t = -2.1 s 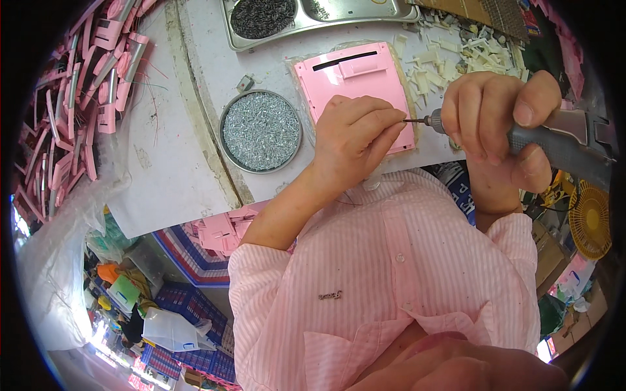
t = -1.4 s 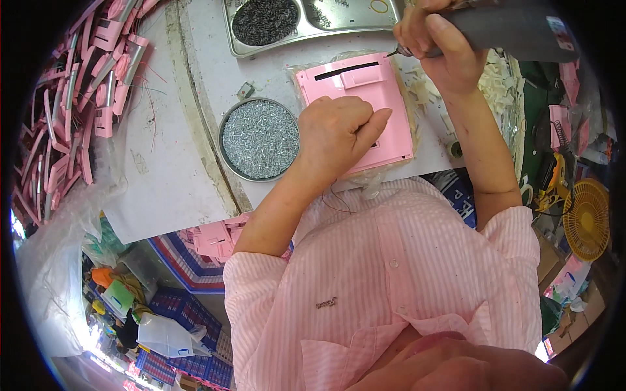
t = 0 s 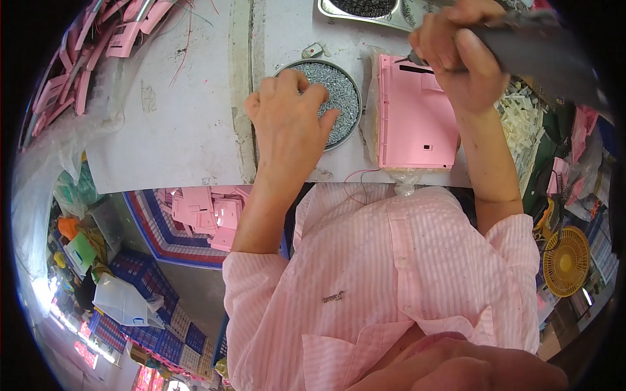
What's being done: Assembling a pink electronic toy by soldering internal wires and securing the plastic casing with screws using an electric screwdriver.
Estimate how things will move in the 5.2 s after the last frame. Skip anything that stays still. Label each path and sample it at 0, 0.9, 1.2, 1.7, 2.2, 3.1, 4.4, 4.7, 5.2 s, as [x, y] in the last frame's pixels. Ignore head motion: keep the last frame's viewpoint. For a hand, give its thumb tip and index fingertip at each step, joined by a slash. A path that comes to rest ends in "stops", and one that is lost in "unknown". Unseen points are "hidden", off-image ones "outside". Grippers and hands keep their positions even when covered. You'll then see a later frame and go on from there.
grey electric screwdriver: [523, 51] [534, 115] [529, 127] [505, 105] [524, 123] [492, 118] [497, 213] [568, 254] [580, 184]
closed pink toy casing: [418, 113] [418, 113] [418, 113] [418, 113] [418, 113] [418, 113] [422, 108] [401, 91] [223, 203]
left hand: [333, 106]/[328, 93] [380, 114]/[377, 109] [384, 119]/[381, 113] [338, 104]/[328, 92] [391, 123]/[385, 115] [363, 116]/[358, 114] [403, 95]/[399, 72] [376, 106]/[362, 61] [198, 207]/[167, 219]
right hand: [476, 47]/[459, 17] [511, 142]/[482, 84] [480, 146]/[458, 95] [433, 110]/[424, 79] [496, 136]/[474, 94] [402, 113]/[410, 93] [405, 206]/[413, 190] [591, 288]/[595, 291] [577, 203]/[565, 146]

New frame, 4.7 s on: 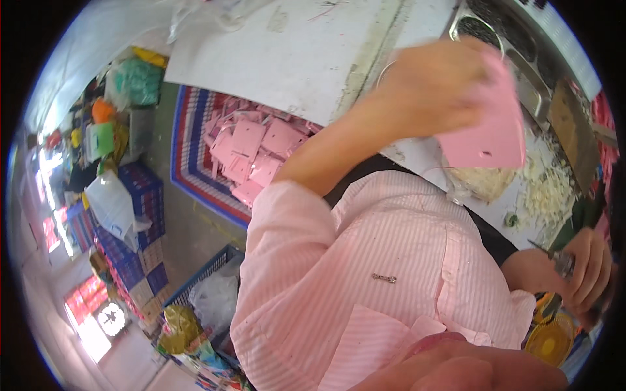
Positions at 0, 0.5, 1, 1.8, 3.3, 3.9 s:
grey electric screwdriver: [582, 274] [597, 214] [603, 198] hidden hidden hidden
closed pink toy casing: [483, 115] [283, 146] hidden hidden hidden hidden
left hand: [469, 110]/[473, 75] [259, 138]/[224, 132] outside [449, 143]/[457, 115] [483, 167]/[492, 163] [462, 198]/[480, 194]

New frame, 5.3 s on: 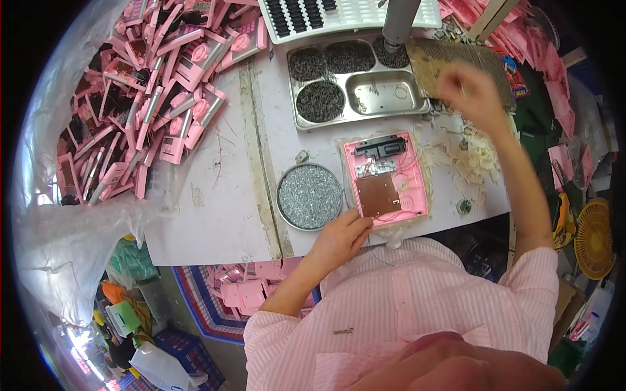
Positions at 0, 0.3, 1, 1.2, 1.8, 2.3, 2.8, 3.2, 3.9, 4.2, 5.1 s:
small black plastic wheel: hidden hidden [401, 175] [408, 201] stops
white plastic latch: hidden hidden hidden hidden hidden hidden [442, 164] [415, 203] [436, 179] [413, 184] [410, 183]
left hand: [369, 231]/[370, 223] [372, 233]/[372, 225] [370, 230]/[371, 223] [369, 230]/[370, 222] [366, 234]/[369, 223] [368, 88]/[363, 86] [398, 151]/[400, 140] [398, 199]/[405, 201] [399, 198]/[397, 194] [393, 205]/[396, 199] [395, 207]/[399, 199]
right hand: [439, 97]/[440, 90] [348, 55]/[351, 50] [409, 160]/[407, 152] [415, 201]/[415, 194] [438, 175]/[439, 164] [451, 156]/[455, 145] [445, 177]/[444, 154] [427, 213]/[421, 197] [442, 186]/[439, 171] [424, 189]/[420, 176] [452, 119]/[459, 114]

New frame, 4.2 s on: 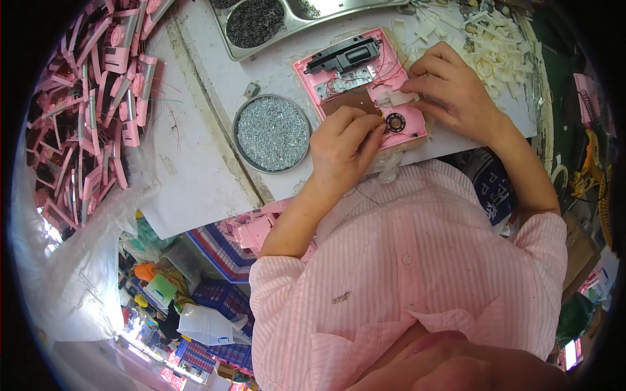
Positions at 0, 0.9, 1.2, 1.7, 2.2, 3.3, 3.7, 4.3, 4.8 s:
small grey motor: hidden hidden hidden hidden [490, 49] [484, 127] [474, 124] [429, 140] [427, 145]
left hand: [378, 127]/[379, 119] [381, 127]/[384, 118] [386, 129]/[387, 116] [419, 53]/[411, 38] [483, 48]/[477, 48] outside [403, 140]/[407, 129] [415, 156]/[406, 125] [407, 152]/[405, 137]
right hand: [417, 102]/[408, 86] [446, 12]/[456, 6] [444, 3]/[455, 2] [437, 12]/[444, 1] [491, 64]/[490, 36] [490, 140]/[482, 113] [486, 135]/[475, 109] [437, 158]/[420, 119] [432, 155]/[425, 122]

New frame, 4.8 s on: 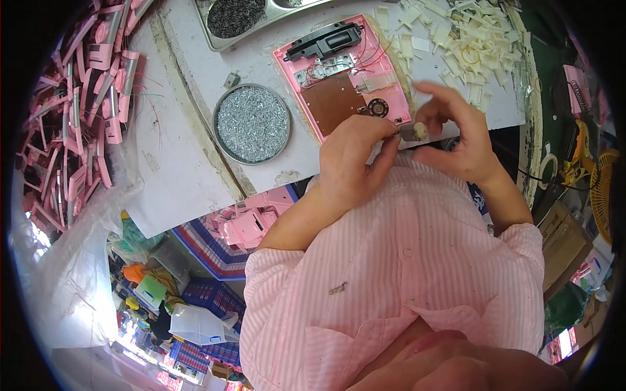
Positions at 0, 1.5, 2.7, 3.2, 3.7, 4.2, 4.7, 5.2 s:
small grey motor: [412, 131] [428, 97] [368, 58] hidden hidden hidden hidden hidden
left hand: [391, 138]/[389, 123] [363, 67]/[356, 61] [340, 79]/[332, 73] [332, 66]/[327, 61] [344, 78]/[336, 66] [327, 81]/[321, 76] [345, 79]/[340, 65] [329, 83]/[321, 76]
right hand: [418, 141]/[409, 107] [435, 105]/[433, 89] [382, 59]/[378, 46] [353, 72]/[349, 58] [355, 67]/[352, 56] [358, 73]/[361, 62] [363, 72]/[366, 62] [347, 73]/[350, 64]

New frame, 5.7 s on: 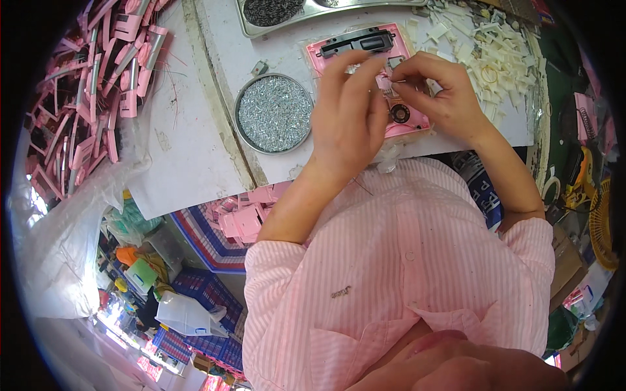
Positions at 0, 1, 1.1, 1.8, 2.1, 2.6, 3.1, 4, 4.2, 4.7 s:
left hand: [371, 87]/[366, 58] [392, 73]/[390, 68] [391, 74]/[389, 68] [391, 74]/[390, 69] [391, 74]/[390, 69] [392, 73]/[390, 68] [393, 73]/[389, 68] [396, 72]/[394, 67] [397, 71]/[393, 68] [393, 77]/[377, 67]
right hand: [400, 92]/[395, 78] [597, 197]/[598, 191] [596, 199]/[597, 192] [463, 119]/[471, 103] [459, 117]/[466, 102] [454, 123]/[464, 110] [463, 118]/[474, 103] [453, 109]/[460, 94] [454, 110]/[461, 96] [462, 111]/[472, 95]

